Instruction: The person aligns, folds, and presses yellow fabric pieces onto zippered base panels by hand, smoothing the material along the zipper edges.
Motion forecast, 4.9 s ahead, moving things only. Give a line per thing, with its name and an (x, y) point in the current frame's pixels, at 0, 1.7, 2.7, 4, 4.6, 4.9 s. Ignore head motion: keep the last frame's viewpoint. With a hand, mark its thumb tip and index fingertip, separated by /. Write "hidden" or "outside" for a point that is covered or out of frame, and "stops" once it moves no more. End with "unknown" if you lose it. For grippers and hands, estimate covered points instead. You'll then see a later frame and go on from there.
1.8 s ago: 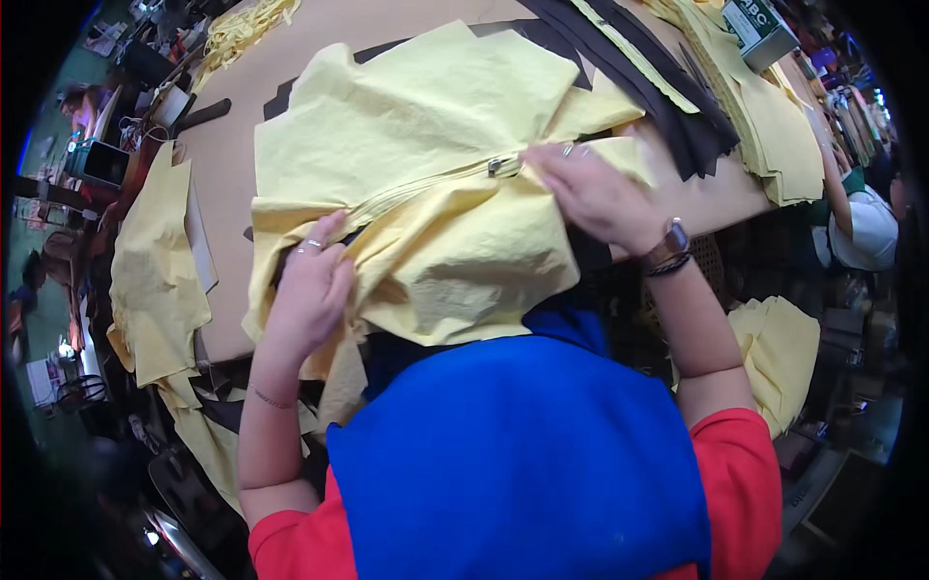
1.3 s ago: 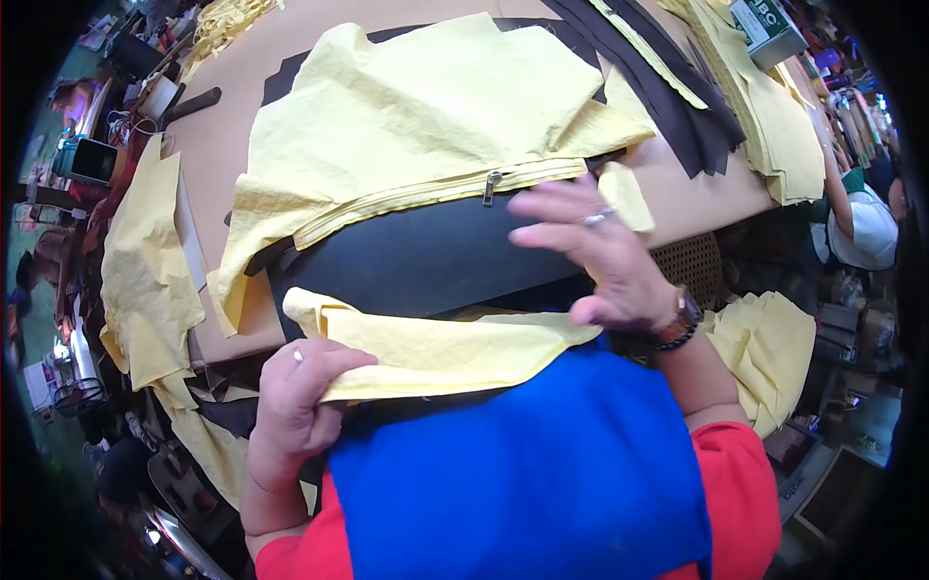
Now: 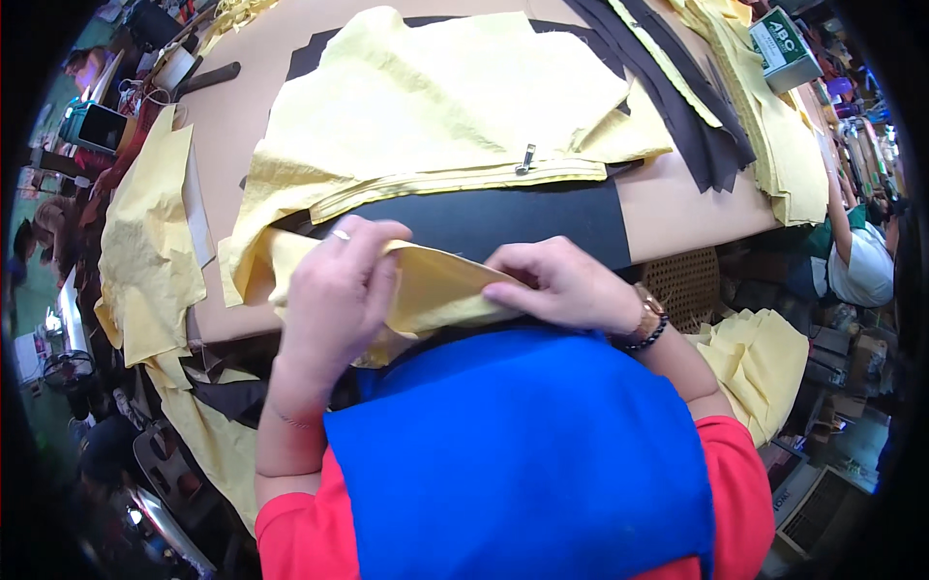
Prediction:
yellow fabric piece: (421, 290) (484, 270) (463, 250) (503, 237) (458, 224) (455, 257)
dark panel with yellow zipper: (675, 84) (675, 84) (675, 84) (679, 47) (698, 110) (698, 110)
left hand: (385, 263)/(394, 246) (444, 227)/(437, 215) (427, 192)/(411, 192) (477, 251)/(453, 194) (488, 264)/(471, 200) (482, 255)/(468, 199)
right hand: (489, 293)/(486, 276) (503, 221)/(507, 216) (496, 185)/(505, 186) (702, 124)/(712, 134) (229, 344)/(185, 319) (447, 223)/(441, 203)

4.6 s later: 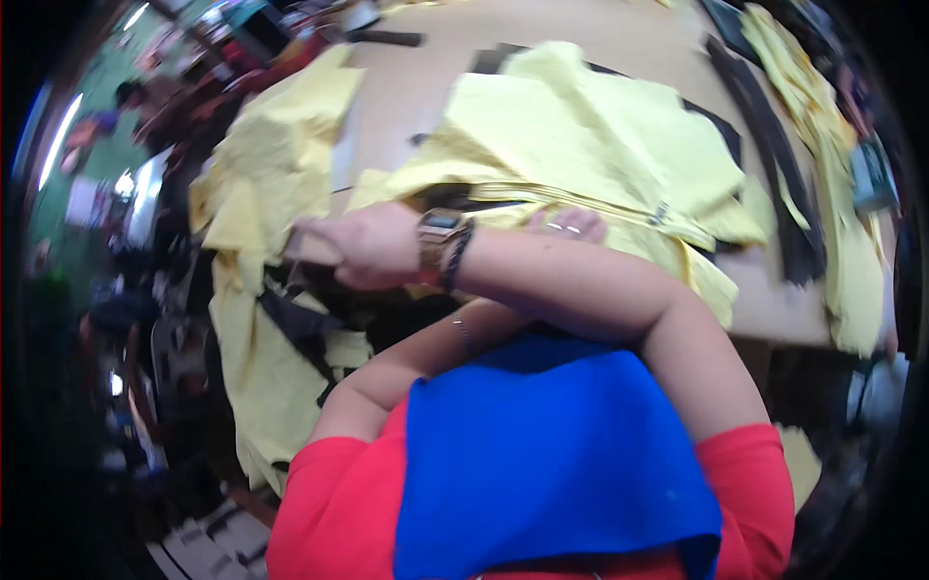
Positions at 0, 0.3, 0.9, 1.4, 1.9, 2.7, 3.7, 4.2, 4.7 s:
yellow fabric piece: (581, 244) (570, 270) (608, 268) (607, 270) (615, 269) stops
left hand: (595, 286)/(598, 227) (592, 277)/(595, 225) (608, 300)/(608, 221) (607, 304)/(610, 222) (630, 309)/(634, 229) (635, 316)/(648, 232) (648, 322)/(657, 231) stops
right hand: (343, 264)/(305, 225) (581, 236)/(581, 218) (659, 229)/(664, 231) (656, 229)/(660, 230) (673, 244)/(676, 239) (681, 232)/(685, 232) (682, 237)/(686, 236) (699, 241)/(697, 242) (692, 241)/(693, 247)

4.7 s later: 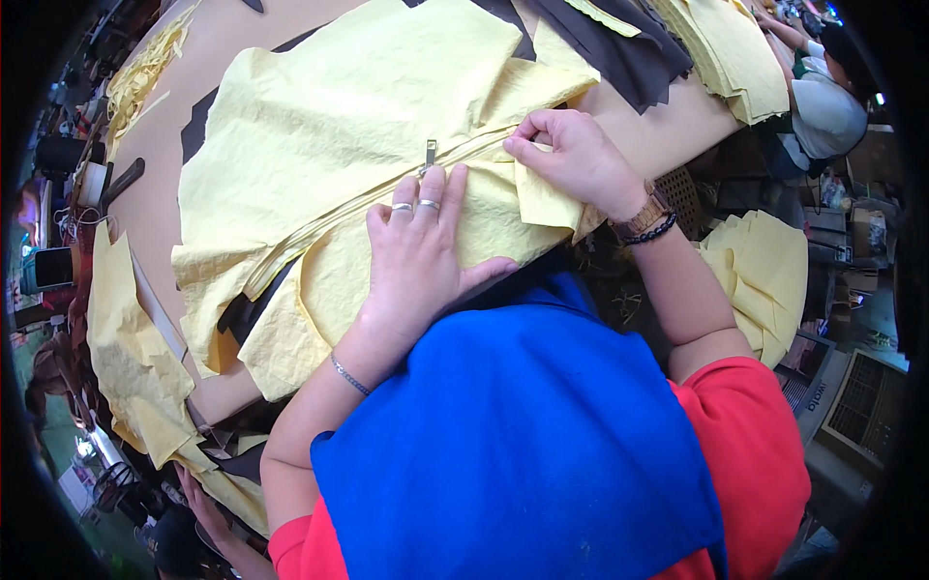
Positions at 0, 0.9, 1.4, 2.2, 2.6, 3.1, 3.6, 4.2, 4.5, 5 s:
yellow fabric piece: (443, 235) (444, 232) (434, 230) (395, 280) (389, 279) (388, 280) (377, 280) (375, 287) stops
left hand: (513, 266)/(457, 167) (519, 250)/(477, 152) (520, 247)/(480, 151) (328, 250)/(316, 243) (317, 240)/(307, 241) (302, 259)/(293, 255) (277, 265)/(273, 261) (278, 264)/(275, 265) stops
right hand: (508, 145)/(517, 145) (527, 137)/(534, 133) (515, 128)/(522, 121) (383, 246)/(370, 217) (384, 246)/(371, 215) (356, 273)/(337, 235) (356, 272)/(338, 235) (357, 269)/(331, 234) (358, 270)/(328, 238) (351, 272)/(323, 238)

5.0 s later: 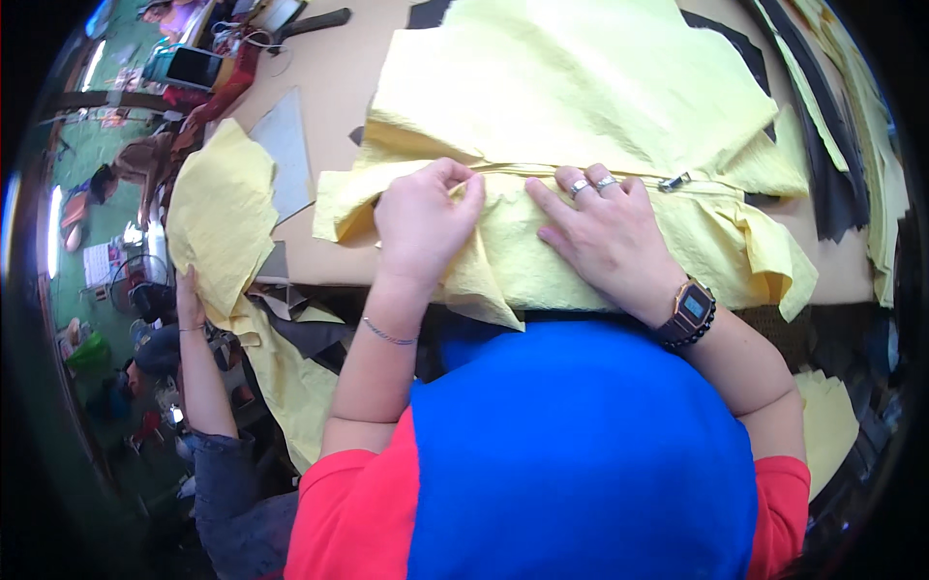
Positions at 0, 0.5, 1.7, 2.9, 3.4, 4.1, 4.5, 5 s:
left hand: (477, 180)/(463, 183) (443, 196)/(441, 192) (450, 178)/(439, 180) (456, 181)/(443, 187) (445, 192)/(439, 197) (442, 190)/(427, 190) (440, 180)/(429, 172) (441, 182)/(433, 166)
right hand: (545, 227)/(537, 182) (525, 237)/(527, 180) (524, 237)/(524, 181) (504, 234)/(497, 181) (502, 232)/(504, 182) (502, 233)/(499, 182) (499, 226)/(507, 188) (497, 223)/(496, 165)

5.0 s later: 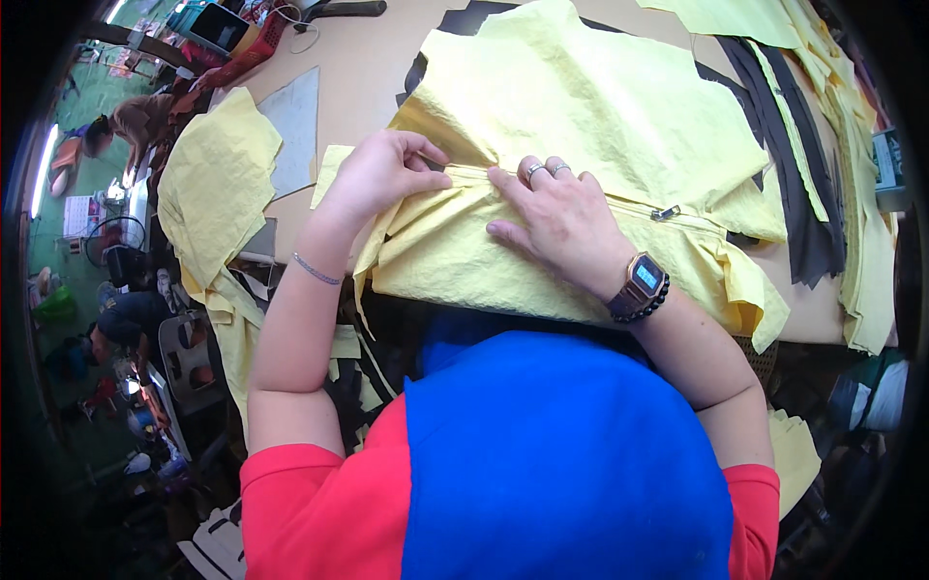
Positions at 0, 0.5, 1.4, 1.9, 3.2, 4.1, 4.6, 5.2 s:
yellow fabric piece: (530, 258) (529, 264) (479, 262) hidden hidden hidden hidden hidden
zippered panel with yellow lining: (573, 104) (573, 104) (514, 187) (262, 370) hidden hidden hidden hidden
dark panel with yellow zipper: (791, 152) (791, 152) (791, 152) (791, 152) (631, 178) outside (599, 119) (540, 106)
left hand: (447, 183)/(440, 167) (444, 176)/(443, 163) (352, 218)/(350, 202) (222, 381)/(211, 384) (563, 237)/(571, 210) outside (461, 236)/(455, 161) (581, 258)/(580, 179)
right hand: (496, 229)/(504, 175) (460, 250)/(464, 166) (712, 266)/(705, 179) (697, 217)/(699, 192) (727, 153)/(707, 129) unknown

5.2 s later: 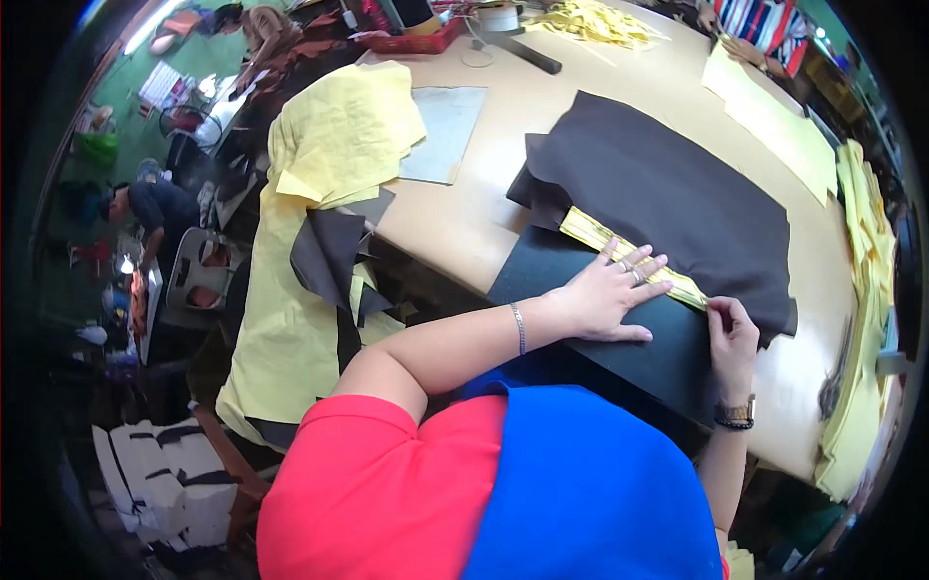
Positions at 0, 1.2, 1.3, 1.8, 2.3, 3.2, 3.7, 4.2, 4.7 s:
dark panel with yellow zipper: (660, 210) (678, 221) (681, 217) (660, 209) (661, 201) (660, 203) (700, 222) stops
yellow fabric piece: (345, 130) (345, 130) (345, 130) (345, 130) (355, 125) (397, 122) outside (771, 219) (830, 292)
left hand: (647, 337)/(666, 277) (651, 349)/(673, 287) (644, 332)/(659, 267) (413, 128)/(390, 106) (330, 135)/(286, 132) (346, 62)/(360, 63) outside unknown
right hand: (712, 307)/(710, 302) (708, 314)/(713, 312) (721, 316)/(724, 314) (722, 320)/(724, 314) (715, 314)/(719, 312) (719, 314)/(722, 315) (768, 279)/(774, 276) unknown

